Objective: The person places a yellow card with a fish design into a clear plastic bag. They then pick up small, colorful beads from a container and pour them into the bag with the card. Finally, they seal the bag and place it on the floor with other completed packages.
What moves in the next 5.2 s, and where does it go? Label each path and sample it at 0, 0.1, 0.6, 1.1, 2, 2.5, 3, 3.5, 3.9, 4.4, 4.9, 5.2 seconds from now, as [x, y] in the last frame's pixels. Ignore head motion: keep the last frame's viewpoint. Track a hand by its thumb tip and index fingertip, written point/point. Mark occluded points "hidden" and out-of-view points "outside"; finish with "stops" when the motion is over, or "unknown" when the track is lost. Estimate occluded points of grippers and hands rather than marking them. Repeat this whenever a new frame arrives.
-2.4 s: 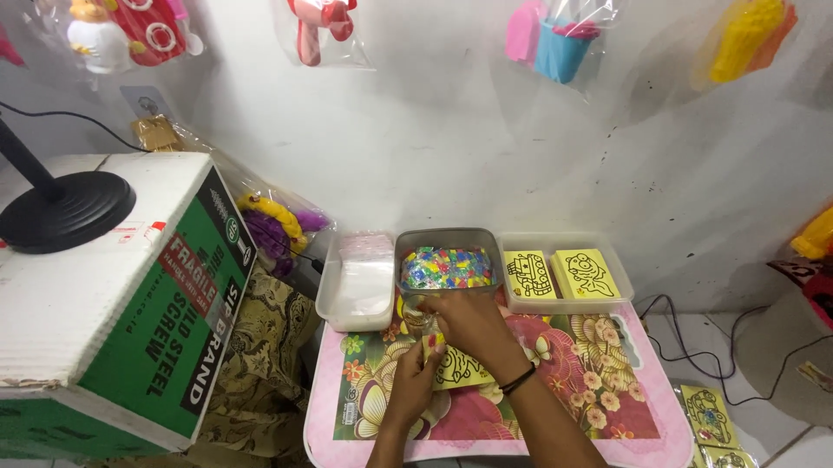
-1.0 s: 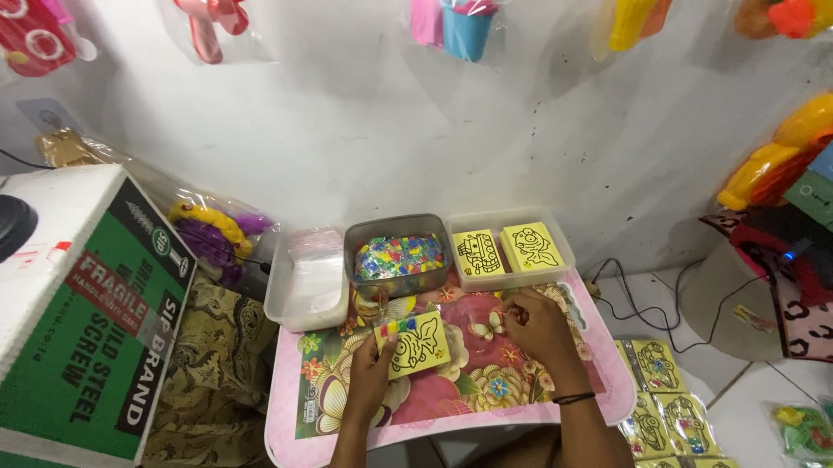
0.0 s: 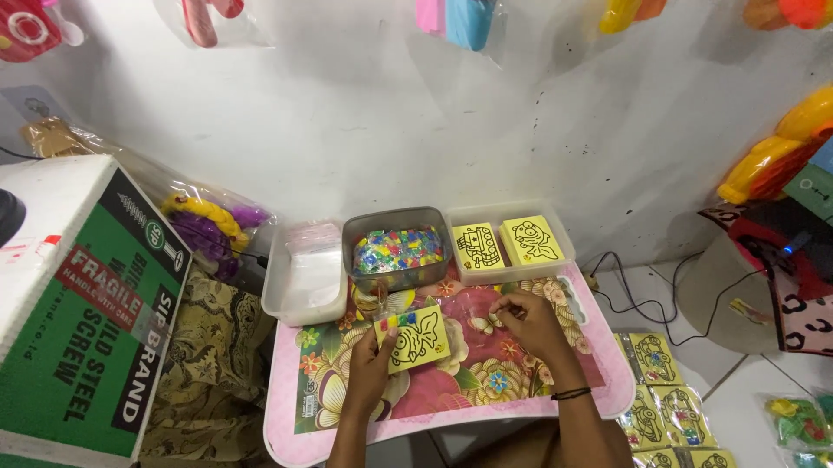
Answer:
right hand: [498, 312]/[489, 314] [498, 313]/[489, 314] [499, 318]/[492, 318] [498, 320]/[499, 324] [515, 309]/[516, 311] [505, 316]/[510, 326] [510, 318]/[502, 313] [507, 322]/[502, 304] [509, 313]/[505, 306] [516, 311]/[517, 312] [520, 309]/[522, 311] [525, 309]/[526, 308]

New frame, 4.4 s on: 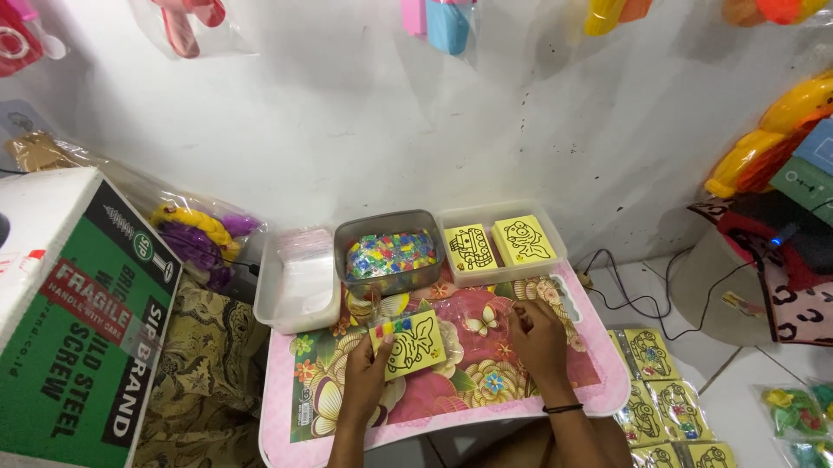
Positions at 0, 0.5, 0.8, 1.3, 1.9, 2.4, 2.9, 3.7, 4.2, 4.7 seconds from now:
clear plastic bag: [472, 319] [472, 319] [473, 319] [472, 319] [465, 329] [448, 340] [443, 342] [436, 344] [431, 344] [421, 346]
right hand: [509, 312]/[510, 312] [512, 310]/[515, 311] [518, 309]/[518, 308] [509, 316]/[506, 309] [486, 333]/[485, 327] [473, 339]/[461, 327] [434, 342]/[439, 320] [433, 341]/[432, 332] [435, 339]/[432, 339] [466, 312]/[442, 330]

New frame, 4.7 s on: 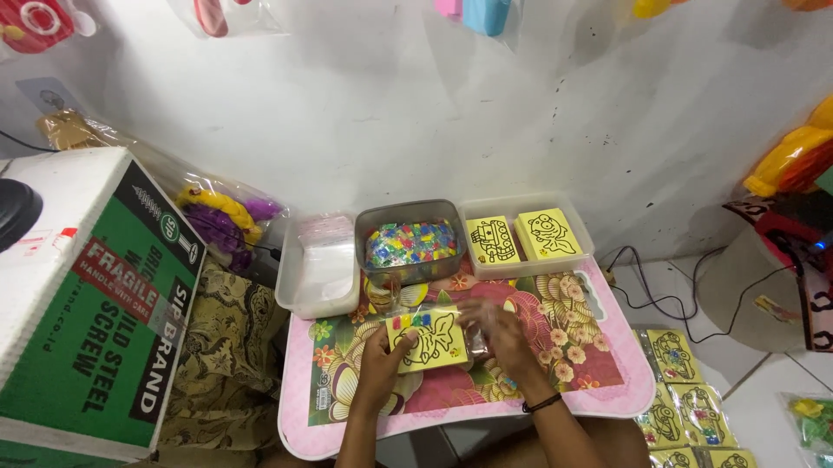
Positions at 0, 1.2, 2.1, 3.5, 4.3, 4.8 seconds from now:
yellow fish card with colorful bead packet: [428, 339] [459, 363] [458, 361] [452, 353] stops
clear plastic bag: [440, 338] [458, 358] [458, 357] [452, 353] stops
left hand: [416, 333]/[416, 329] [430, 338]/[415, 305] [422, 334]/[427, 336] [444, 347]/[445, 328] [445, 351]/[445, 329] [447, 349]/[451, 337]
right hand: [487, 306]/[461, 323] [472, 328]/[473, 310] [471, 328]/[472, 328] [457, 362]/[446, 333] [478, 352]/[453, 328] [473, 353]/[448, 329]

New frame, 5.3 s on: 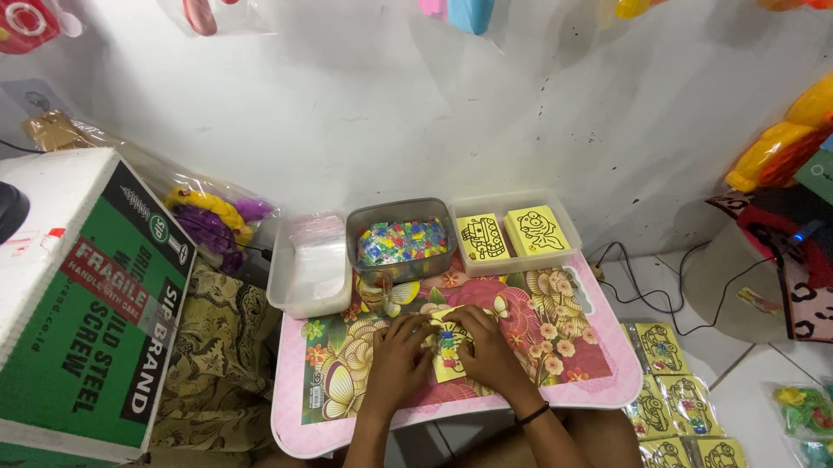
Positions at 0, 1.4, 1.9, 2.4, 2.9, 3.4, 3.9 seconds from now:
yellow fish card with colorful bead packet: [449, 346] [453, 351] [447, 348] [451, 342] [466, 320] [473, 324] [530, 345]
clear plastic bag: [448, 346] [451, 350] [445, 347] [450, 342] [465, 320] [470, 324] [528, 345]
left hand: [437, 346]/[442, 333] [433, 349]/[428, 315] [420, 335]/[414, 306] [421, 336]/[414, 309] [419, 337]/[425, 333] stops
right hand: [467, 342]/[443, 323] [460, 325]/[460, 317] [457, 323]/[460, 304] [466, 320]/[472, 302] [487, 306]/[485, 300] [492, 310]/[489, 299] [547, 333]/[548, 316]

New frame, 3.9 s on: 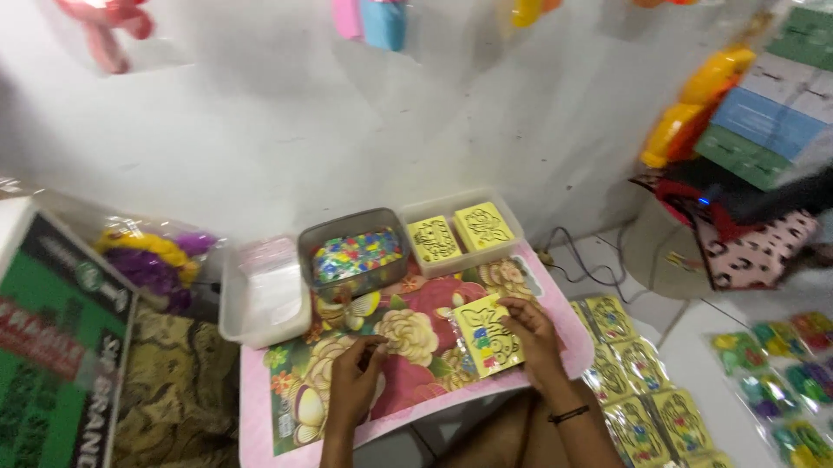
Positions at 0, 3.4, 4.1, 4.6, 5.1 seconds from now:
yellow fish card with colorful bead packet: [489, 334] [674, 433] [695, 424] [695, 424] hidden
clear plastic bag: [487, 334] [674, 433] [695, 424] [695, 424] hidden
left hand: [383, 346]/[389, 344] [359, 353]/[359, 352] [378, 353]/[379, 350] [395, 358]/[399, 357] [388, 358]/[396, 352]
right hand: [502, 320]/[502, 304] [637, 425]/[659, 406] [568, 329]/[570, 299] [422, 341]/[409, 316] [420, 331]/[409, 321]

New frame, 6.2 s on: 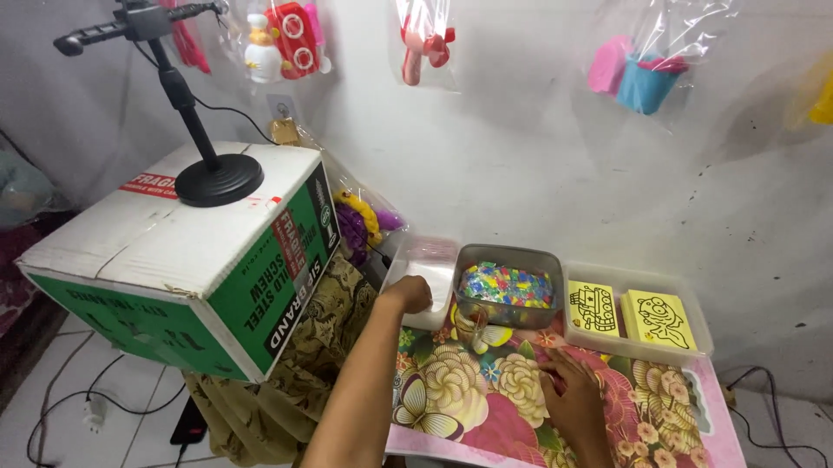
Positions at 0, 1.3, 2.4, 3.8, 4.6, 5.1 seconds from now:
clear plastic bag: [424, 278] [555, 362] [544, 382] [538, 380] stops
left hand: [414, 293]/[403, 294] [538, 374]/[527, 381] [526, 374]/[521, 345] [507, 358]/[508, 373] [513, 366]/[511, 376] [516, 371]/[513, 380]
right hand: [542, 376]/[537, 367] [604, 380]/[566, 368] [584, 372]/[601, 356] [575, 370]/[572, 377] [577, 368]/[570, 378] [560, 374]/[573, 395]

